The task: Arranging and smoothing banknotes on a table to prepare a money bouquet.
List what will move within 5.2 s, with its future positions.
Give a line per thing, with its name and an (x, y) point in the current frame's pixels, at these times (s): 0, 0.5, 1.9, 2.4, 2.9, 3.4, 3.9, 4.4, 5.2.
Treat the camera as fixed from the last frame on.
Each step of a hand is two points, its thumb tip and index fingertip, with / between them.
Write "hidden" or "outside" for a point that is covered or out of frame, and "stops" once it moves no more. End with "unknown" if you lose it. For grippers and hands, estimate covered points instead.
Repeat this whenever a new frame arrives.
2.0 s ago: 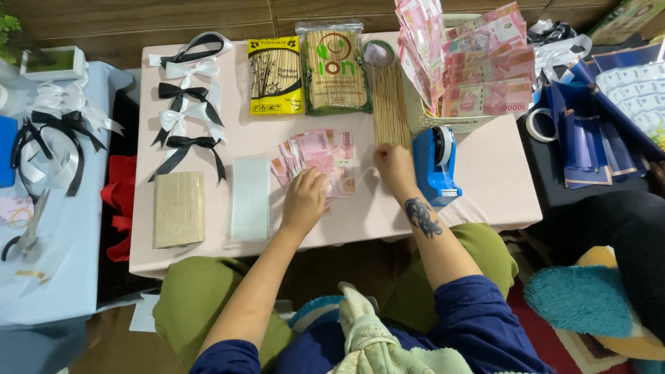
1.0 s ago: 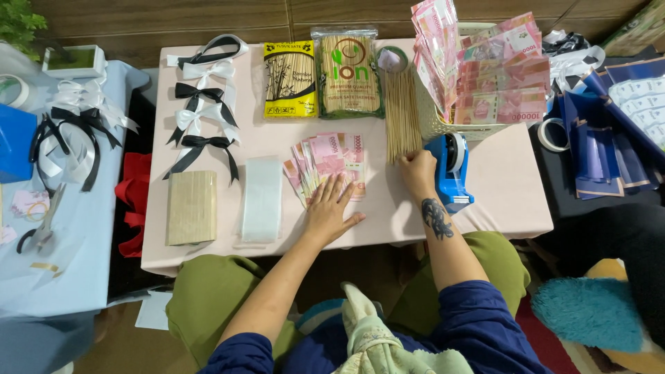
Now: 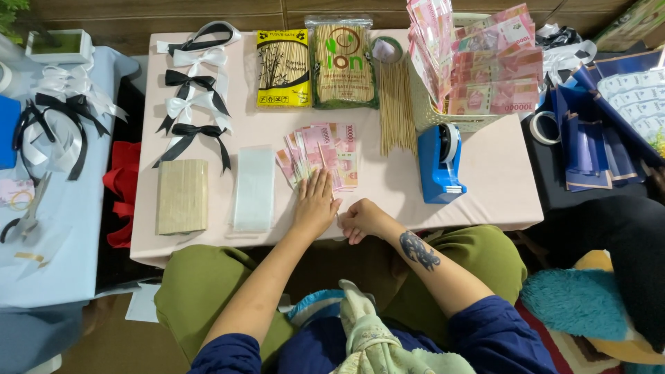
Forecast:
right hand: (343, 226)/(343, 229) (342, 227)/(344, 230) (459, 185)/(457, 183) (461, 189)/(460, 189) (460, 195)/(459, 196) (461, 199)/(458, 200) (449, 201)/(445, 204) (363, 170)/(364, 171) (322, 140)/(322, 139)

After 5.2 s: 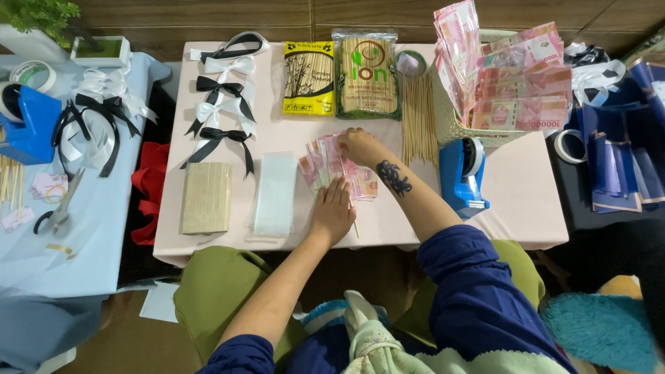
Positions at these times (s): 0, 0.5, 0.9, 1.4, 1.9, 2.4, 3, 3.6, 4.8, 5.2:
bamboo skewer: (349, 195) (349, 196) (347, 194) (348, 190) (349, 187) (426, 117) (345, 172) (357, 182) (370, 188) (368, 185)
pink banknote in clear sleeve: (337, 165) (337, 165) (337, 165) (337, 165) (343, 168) (430, 82) (334, 149) (359, 157) (380, 157) (376, 156)
left hand: (353, 209)/(348, 184) (355, 209)/(349, 184) (354, 209)/(349, 183) (356, 208)/(351, 182) (330, 201)/(327, 187) (335, 192)/(331, 175) (335, 174)/(339, 174) (359, 200)/(357, 193) (366, 208)/(366, 200) (363, 207)/(363, 199)
right hand: (341, 150)/(342, 149) (340, 147)/(342, 147) (346, 159)/(341, 160) (363, 176)/(358, 161) (355, 218)/(364, 220) (412, 163)/(416, 167) (361, 215)/(365, 217) (380, 170)/(385, 163) (490, 179)/(494, 177) (485, 203)/(481, 201)

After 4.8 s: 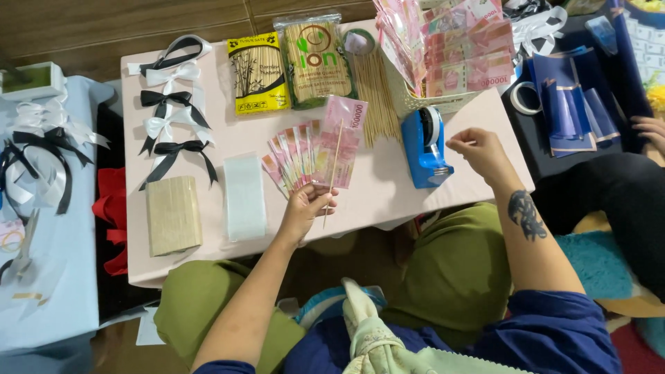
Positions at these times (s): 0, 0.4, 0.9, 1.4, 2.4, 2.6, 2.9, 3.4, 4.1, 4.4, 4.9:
bamboo skewer: (332, 175) (329, 173) (330, 173) (330, 173) (314, 155) (314, 157) (313, 158) (313, 159) (313, 161) (323, 155) (319, 155)
pink banknote in clear sleeve: (339, 142) (335, 141) (335, 142) (335, 142) (316, 124) (316, 124) (317, 125) (315, 125) (312, 127) (324, 127) (320, 128)
left hand: (331, 196)/(331, 187) (328, 195)/(328, 188) (329, 196)/(328, 188) (328, 196)/(328, 187) (316, 181)/(315, 172) (316, 182)/(316, 173) (316, 182)/(315, 173) (316, 182)/(315, 175) (318, 183)/(316, 175) (324, 191)/(322, 183) (319, 191)/(320, 183)
right hand: (447, 145)/(452, 142) (446, 170)/(443, 168) (448, 173)/(449, 175) (446, 178)/(449, 180) (322, 167)/(327, 164) (321, 170)/(324, 164) (320, 170)/(322, 164) (318, 169)/(320, 165) (305, 170)/(317, 141) (315, 162)/(329, 139) (341, 135)/(327, 134)

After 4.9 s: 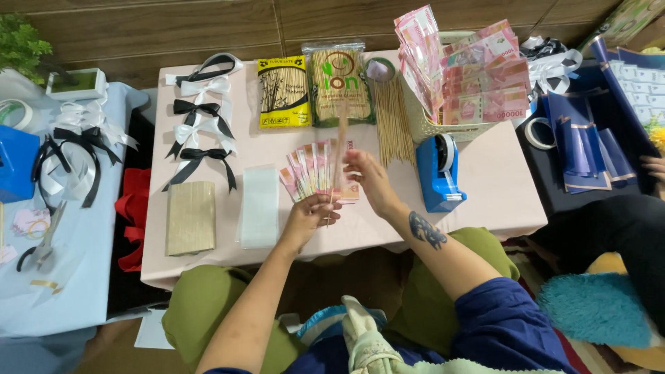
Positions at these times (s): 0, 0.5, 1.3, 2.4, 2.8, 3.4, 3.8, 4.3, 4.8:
bamboo skewer: (337, 171) (338, 190) (342, 234) hidden hidden hidden hidden hidden hidden
pink banknote in clear sleeve: (341, 145) (340, 151) (320, 201) (499, 80) (497, 94) stops
left hand: (334, 206)/(335, 199) (338, 206)/(338, 194) (321, 185)/(315, 181) (298, 176)/(303, 169) (299, 183)/(304, 175) (287, 184)/(291, 176) (245, 200)/(241, 195) (243, 211)/(233, 206) (238, 210)/(239, 210)
right hand: (360, 154)/(346, 152) (332, 179)/(335, 168) (321, 209)/(318, 205) (504, 90)/(522, 90) (507, 98)/(529, 87) (420, 105)/(424, 106) (425, 113)/(429, 114) (417, 117)/(424, 114) (415, 119)/(424, 113)

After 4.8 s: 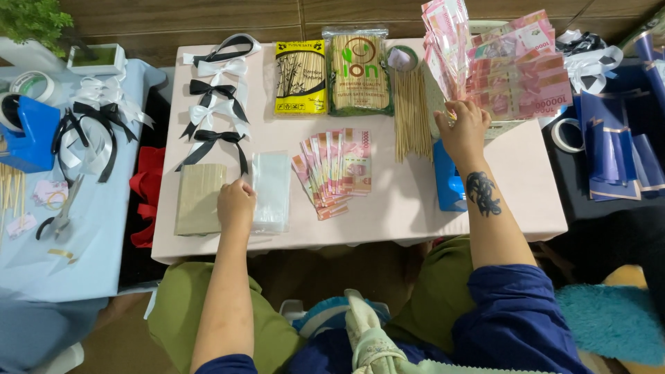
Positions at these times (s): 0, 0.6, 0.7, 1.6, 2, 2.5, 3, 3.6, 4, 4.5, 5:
clear plastic sleeve: (270, 190) (272, 188) (271, 186) (276, 186) (303, 178) (313, 176) (329, 175) (332, 192) (330, 172) (329, 168) (319, 176)
left hand: (249, 195)/(251, 195) (255, 190)/(253, 189) (256, 188)/(256, 187) (279, 173)/(275, 172) (299, 172)/(294, 172) (284, 183)/(267, 158) (321, 193)/(318, 189) (320, 207)/(319, 202) (304, 192)/(306, 186) (281, 168)/(283, 164) (311, 172)/(317, 164)
right hand: (437, 113)/(447, 107) (424, 121)/(431, 112) (419, 122)/(426, 111) (358, 160)/(353, 155) (337, 184)/(328, 167) (345, 169)/(342, 163) (361, 149)/(360, 149) (357, 177)/(353, 179) (360, 152)/(356, 150) (367, 154)/(367, 150) (352, 160)/(349, 163)

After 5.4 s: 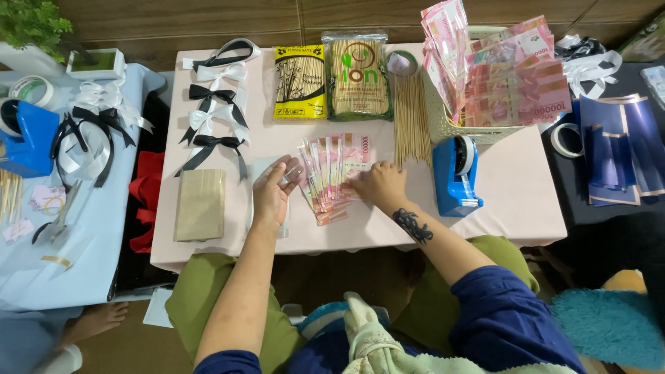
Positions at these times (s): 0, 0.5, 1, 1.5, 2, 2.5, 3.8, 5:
clear plastic sleeve: (281, 175) (268, 169) (264, 169) (262, 166) (264, 168) (272, 169) (282, 166) (277, 164)
pink 100000 rupiah banknote: (357, 163) (353, 167) (357, 167) (358, 166) (359, 153) (352, 180) (354, 178) (347, 154)
left hand: (282, 164)/(287, 157) (280, 161)/(277, 151) (282, 157)/(275, 151) (278, 155)/(272, 150) (278, 158)/(274, 154) (290, 160)/(287, 156) (292, 160)/(296, 154) (269, 156)/(274, 149)
right hand: (346, 184)/(375, 176) (357, 189)/(378, 175) (364, 192)/(383, 173) (368, 201)/(386, 176) (381, 156)/(382, 158) (372, 165)/(381, 145) (356, 163)/(358, 158) (373, 163)/(374, 156)

